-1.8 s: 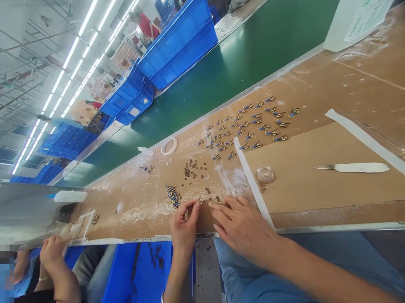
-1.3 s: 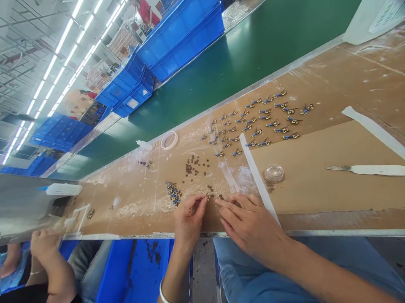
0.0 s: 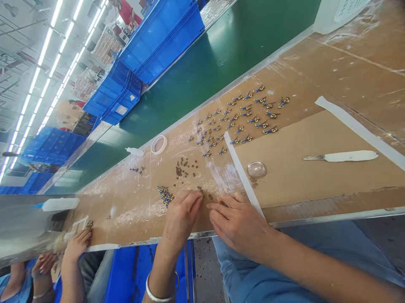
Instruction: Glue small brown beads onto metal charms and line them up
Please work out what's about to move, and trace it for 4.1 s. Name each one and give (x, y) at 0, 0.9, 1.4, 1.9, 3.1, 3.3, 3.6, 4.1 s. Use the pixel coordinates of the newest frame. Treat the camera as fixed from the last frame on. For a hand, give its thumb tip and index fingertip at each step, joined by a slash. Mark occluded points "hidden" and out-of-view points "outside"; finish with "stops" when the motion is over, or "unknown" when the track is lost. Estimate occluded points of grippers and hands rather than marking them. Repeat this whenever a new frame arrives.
blue and gold metal charm: (202, 194) (202, 194) (198, 197) (208, 224) (197, 190) (181, 148) (184, 135) (187, 132)
small brown bead: (202, 195) (203, 196) (199, 198) (209, 226) (199, 190) hidden hidden hidden
left hand: (199, 197)/(204, 198) (199, 194)/(204, 197) (195, 199)/(199, 201) (201, 232)/(203, 228) (193, 191)/(196, 191) (183, 147)/(183, 150) (181, 129)/(178, 128) (161, 197)/(165, 197)
right hand: (213, 217)/(213, 218) (214, 215)/(212, 213) (215, 212)/(210, 215) (217, 227)/(209, 227) (230, 219)/(218, 209) (233, 221)/(219, 218) (234, 216)/(221, 216) (233, 221)/(220, 218)

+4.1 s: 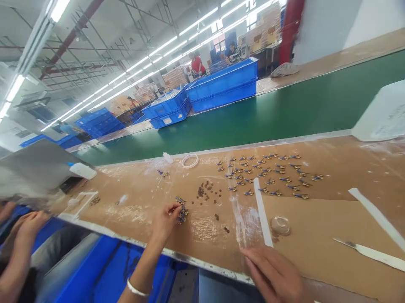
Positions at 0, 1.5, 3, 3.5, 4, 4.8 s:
blue and gold metal charm: (181, 205) (256, 215) (227, 218) (220, 226) (220, 230) (229, 227)
small brown bead: hidden hidden hidden hidden (220, 233) (229, 229)
left hand: (181, 206)/(182, 208) (258, 220)/(251, 212) (230, 223)/(221, 220) (220, 228)/(216, 226) (219, 232)/(217, 230) (226, 228)/(227, 229)
right hand: (254, 261)/(241, 252) (262, 259)/(255, 262) (260, 263)/(256, 262) (239, 252)/(236, 241) (236, 260)/(233, 254) (243, 257)/(241, 254)

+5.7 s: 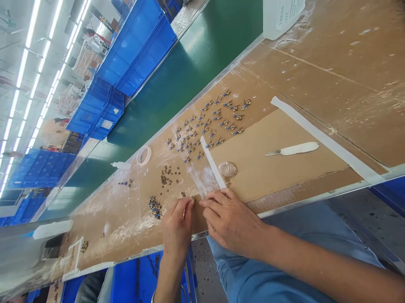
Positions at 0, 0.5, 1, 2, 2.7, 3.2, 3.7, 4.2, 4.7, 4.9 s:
blue and gold metal charm: (192, 199) (192, 212) (195, 218) (195, 226) (192, 223) (188, 214) (188, 163) stops
small brown bead: (193, 209) (193, 213) (196, 219) (194, 227) (193, 225) (188, 215) hidden hidden hidden hidden
small brown bead: hidden hidden hidden hidden hidden hidden hidden (184, 198) (187, 204) (189, 206)
left hand: (192, 202)/(194, 202) (189, 220)/(188, 215) (192, 224)/(192, 221) (190, 232)/(189, 229) (191, 229)/(187, 228) (185, 218)/(184, 216) (186, 169)/(188, 168) (181, 205)/(185, 202) (180, 204)/(184, 202) (187, 212)/(191, 211)
right hand: (207, 221)/(205, 217) (205, 212)/(199, 214) (201, 222)/(197, 222) (202, 226)/(196, 227) (201, 224)/(195, 225) (204, 223)/(194, 224) (208, 221)/(198, 224) (207, 227)/(198, 228) stops

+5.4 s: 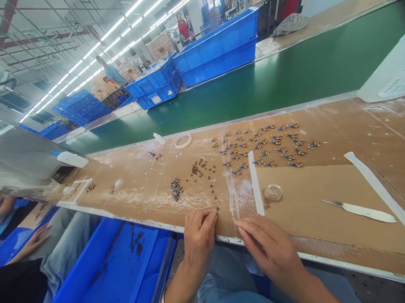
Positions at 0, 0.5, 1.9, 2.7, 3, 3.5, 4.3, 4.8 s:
blue and gold metal charm: hidden hidden (178, 201) (240, 195) (247, 186) (271, 180) (278, 180) (224, 196)
left hand: (212, 217)/(218, 212) (213, 213)/(220, 208) (180, 202)/(177, 201) (239, 194)/(233, 188) (249, 183)/(241, 185) (273, 182)/(263, 180) (280, 183)/(270, 182) (229, 198)/(218, 197)
right hand: (245, 229)/(236, 225) (244, 228)/(236, 225) (247, 229)/(237, 226) (256, 225)/(248, 226) (263, 229)/(255, 228) (260, 226)/(255, 225) (264, 225)/(259, 227) (265, 227)/(257, 225)

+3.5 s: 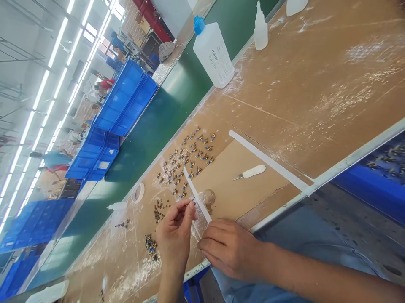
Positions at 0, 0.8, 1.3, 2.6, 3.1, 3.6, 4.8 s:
blue and gold metal charm: (194, 200) (200, 194) (180, 235) (187, 237) (184, 227) (190, 251) (173, 148)
small brown bead: hidden hidden hidden (188, 239) (187, 227) (194, 250) hidden
left hand: (193, 203)/(191, 202) (199, 198)/(198, 200) (180, 237)/(179, 238) (185, 242)/(187, 243) (179, 230)/(181, 229) (188, 251)/(189, 250) (169, 144)/(167, 143)
right hand: (203, 250)/(201, 251) (204, 248)/(206, 249) (204, 249)/(201, 251) (205, 249)/(201, 251) (202, 242)/(194, 245) (199, 249)/(190, 254) unknown

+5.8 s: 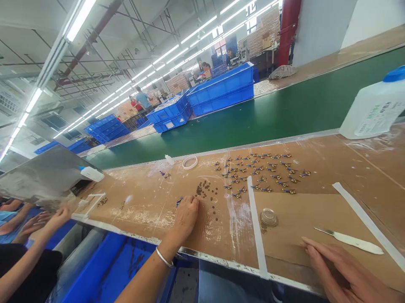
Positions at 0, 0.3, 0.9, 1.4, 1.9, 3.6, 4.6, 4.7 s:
blue and gold metal charm: hidden hidden hidden hidden hidden (234, 214) (263, 205) (265, 206)
left hand: (196, 201)/(200, 206) (216, 225)/(220, 234) (213, 227)/(220, 228) (220, 229)/(222, 230) (212, 223)/(217, 225) (236, 214)/(230, 212) (261, 207)/(258, 207) (263, 206)/(260, 207)
right hand: (312, 257)/(303, 240) (308, 250)/(301, 239) (307, 246)/(301, 239) stops

